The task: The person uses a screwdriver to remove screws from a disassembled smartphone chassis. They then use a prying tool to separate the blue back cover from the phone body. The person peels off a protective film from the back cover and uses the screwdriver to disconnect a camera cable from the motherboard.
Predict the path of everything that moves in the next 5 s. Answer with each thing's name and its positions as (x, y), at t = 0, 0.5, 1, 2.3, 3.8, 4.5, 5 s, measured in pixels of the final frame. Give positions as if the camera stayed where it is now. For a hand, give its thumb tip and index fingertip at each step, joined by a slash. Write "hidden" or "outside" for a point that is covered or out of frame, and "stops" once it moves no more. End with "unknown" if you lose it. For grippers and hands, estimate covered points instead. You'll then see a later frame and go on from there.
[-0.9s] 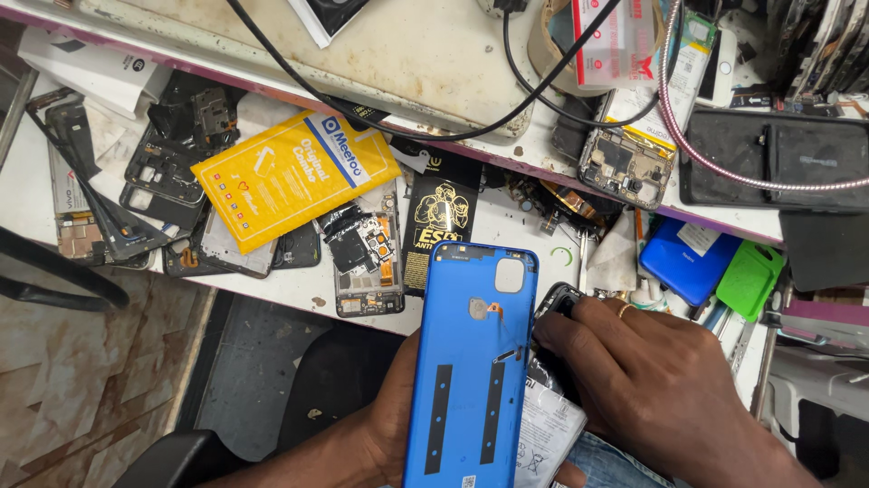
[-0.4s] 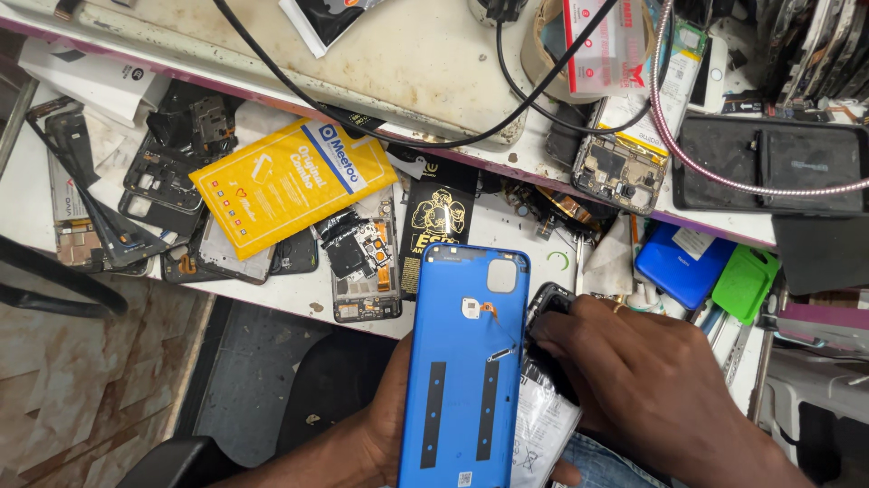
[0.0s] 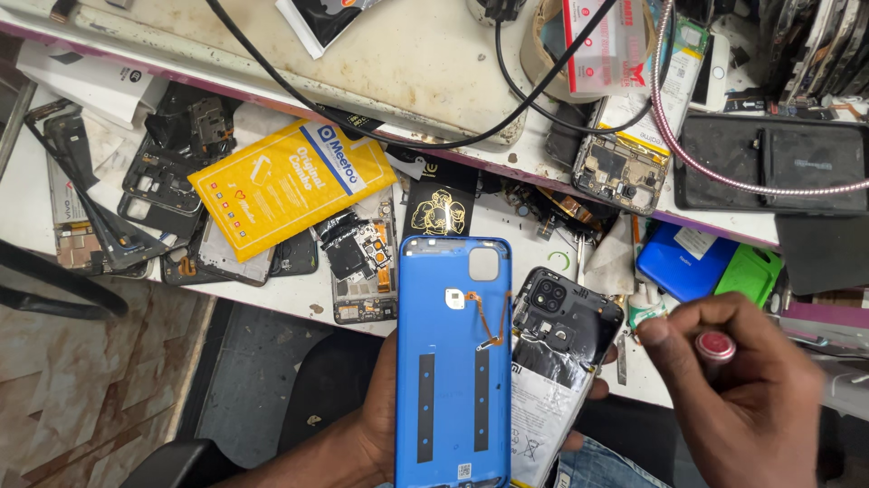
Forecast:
blue phone back cover: (454, 363) (463, 365) (472, 327) (538, 286) stops
open phone chassis with white battery: (554, 380) (557, 372) (619, 337) (611, 331) (452, 359) (454, 367) (453, 374)
silver screwdriver with red cap: (714, 352) (620, 417) (694, 377) (680, 353) (738, 316) (729, 443) (733, 419)
blue smartphone with cracked screen: (686, 260) (686, 260) (686, 260) hidden (694, 267) (647, 303) (708, 357)
left hand: (442, 303)/(558, 336) (436, 311)/(491, 336) (404, 226)/(525, 254) (472, 262)/(475, 238) (406, 244)/(483, 279) (417, 251)/(492, 291) (424, 257)/(495, 296)
right hand: (653, 339)/(666, 340) (574, 410)/(569, 409) (647, 372)/(644, 375) (645, 351)/(631, 358) (708, 295)/(712, 297) (725, 370)/(678, 357) (691, 424)/(589, 383)

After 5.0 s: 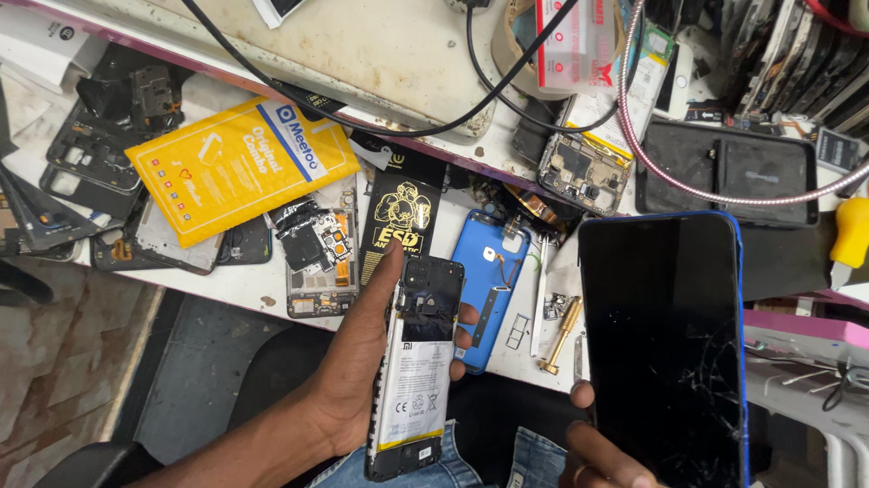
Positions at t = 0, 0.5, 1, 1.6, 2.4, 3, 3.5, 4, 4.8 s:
open phone chassis with white battery: (415, 366) (417, 368) (417, 367) (443, 365) (448, 377) (454, 382) (447, 377) stops
silver screwdriver with red cap: (680, 410) (684, 391) (687, 374) (674, 332) (692, 374) (618, 384) (573, 354) (572, 335) (576, 333)
blue smartphone with cracked screen: (663, 350) (643, 351) (605, 309) (623, 260) (640, 261) stops
left hand: (389, 245)/(461, 288) (389, 245)/(461, 290) (386, 244)/(461, 287) (395, 251)/(495, 282) (397, 254)/(523, 307) (406, 261)/(524, 314) (403, 260)/(510, 306) (407, 258)/(507, 310) (409, 257)/(509, 307)
right hand: (643, 414)/(549, 375) (671, 434)/(608, 381) (660, 365)/(650, 340) (640, 300)/(642, 285) (685, 366)/(684, 379) (594, 367)/(680, 376) (554, 344)/(620, 352) (565, 363)/(593, 333) (558, 354)/(605, 314)

